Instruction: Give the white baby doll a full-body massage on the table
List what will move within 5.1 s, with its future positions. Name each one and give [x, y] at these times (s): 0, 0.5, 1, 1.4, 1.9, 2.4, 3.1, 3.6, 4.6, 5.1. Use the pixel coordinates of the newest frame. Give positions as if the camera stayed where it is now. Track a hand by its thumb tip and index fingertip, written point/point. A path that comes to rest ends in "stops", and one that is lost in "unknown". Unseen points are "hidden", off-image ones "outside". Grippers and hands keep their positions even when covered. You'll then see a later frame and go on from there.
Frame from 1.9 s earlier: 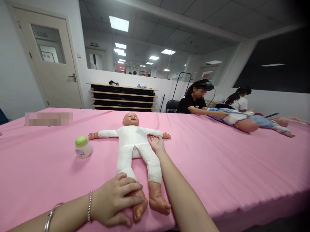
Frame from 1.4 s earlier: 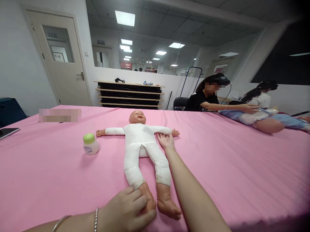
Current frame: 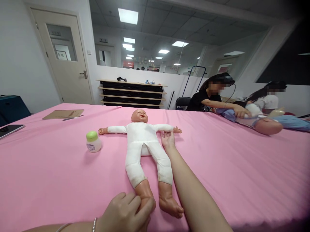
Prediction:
left hand: [146, 209]/[152, 203] [120, 147]/[122, 139] [132, 203]/[139, 195] [127, 174]/[130, 162] [124, 159]/[126, 151] [135, 194]/[143, 187] [120, 152]/[123, 143] [128, 182]/[134, 171] [130, 186]/[135, 171] [120, 149]/[122, 141]
right hand: [172, 130]/[170, 129] [146, 128]/[147, 121] [173, 126]/[172, 126] [168, 120]/[171, 119] [152, 122]/[152, 118] unknown

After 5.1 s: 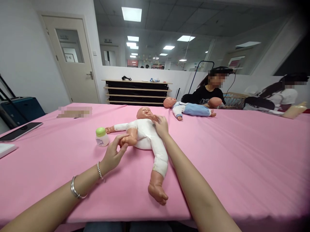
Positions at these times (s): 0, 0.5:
left hand: [126, 143]/[128, 136] [134, 167]/[137, 157]
right hand: [153, 119]/[153, 115] [175, 117]/[175, 116]

